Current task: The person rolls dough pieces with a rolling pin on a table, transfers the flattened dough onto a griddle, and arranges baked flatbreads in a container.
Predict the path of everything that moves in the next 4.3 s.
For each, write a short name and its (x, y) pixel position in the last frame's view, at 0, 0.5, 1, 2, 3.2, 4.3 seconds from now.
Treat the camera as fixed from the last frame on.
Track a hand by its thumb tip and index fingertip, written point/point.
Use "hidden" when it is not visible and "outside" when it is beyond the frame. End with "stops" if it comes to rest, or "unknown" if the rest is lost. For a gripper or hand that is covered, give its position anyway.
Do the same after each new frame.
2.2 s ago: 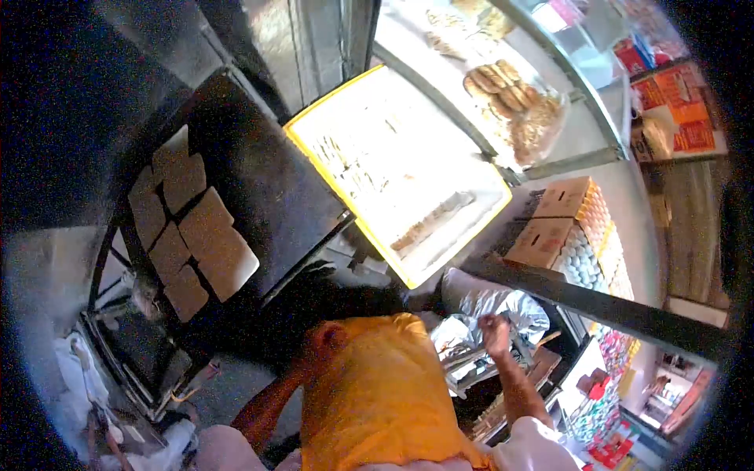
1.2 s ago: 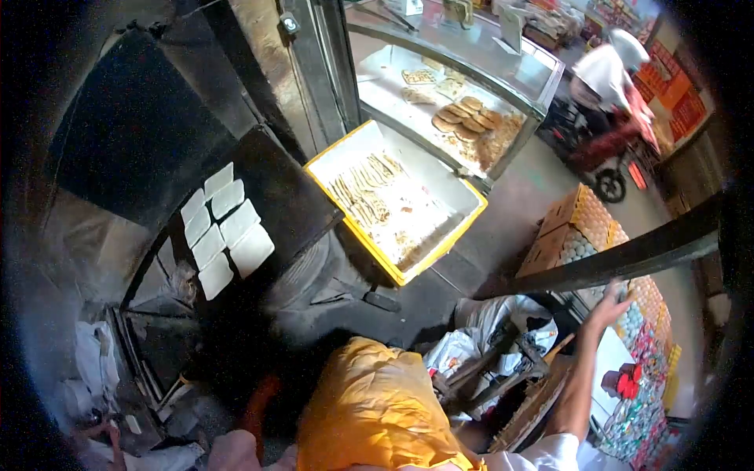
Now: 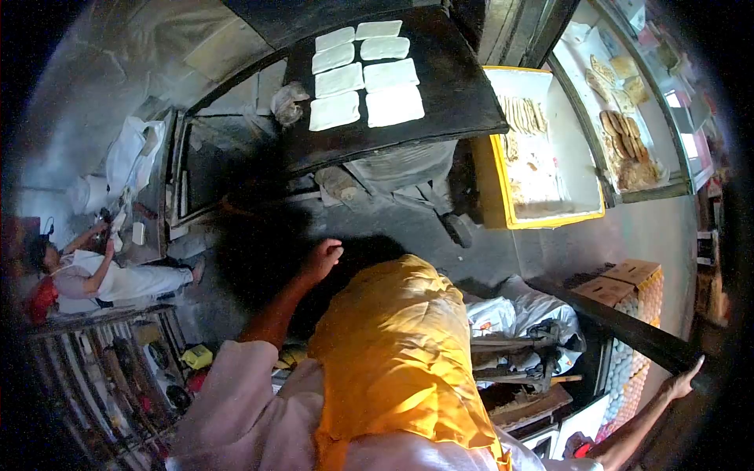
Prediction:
left hand: (339, 249)/(339, 245) (338, 169)/(330, 142) (351, 138)/(355, 104) (339, 100)/(340, 70) (290, 225)/(294, 218) (265, 191)/(266, 178)
right hand: (700, 358)/(699, 364) (542, 305)/(552, 302) (373, 148)/(391, 126) (366, 172)/(391, 151) (414, 307)/(425, 304) (336, 281)/(338, 282)

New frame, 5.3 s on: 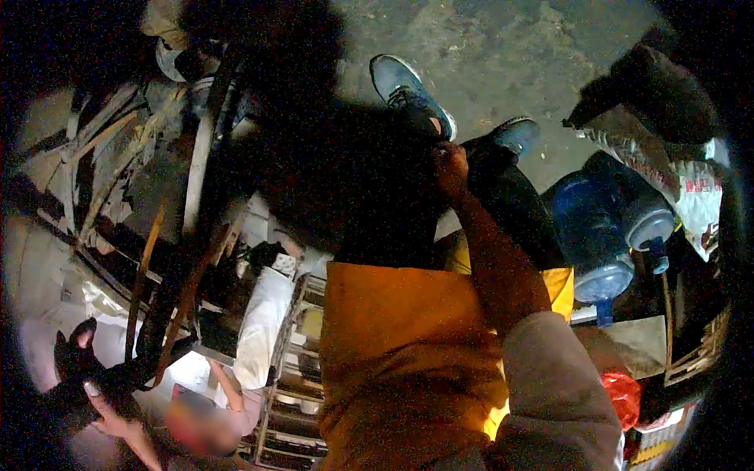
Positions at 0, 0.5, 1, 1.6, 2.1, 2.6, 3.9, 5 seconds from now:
right hand: (433, 154)/(438, 144) (426, 160)/(434, 152) (419, 146)/(433, 138) (416, 148)/(429, 142) (411, 150)/(417, 150) (414, 155)/(423, 147) (404, 146)/(419, 131) (407, 148)/(425, 142)

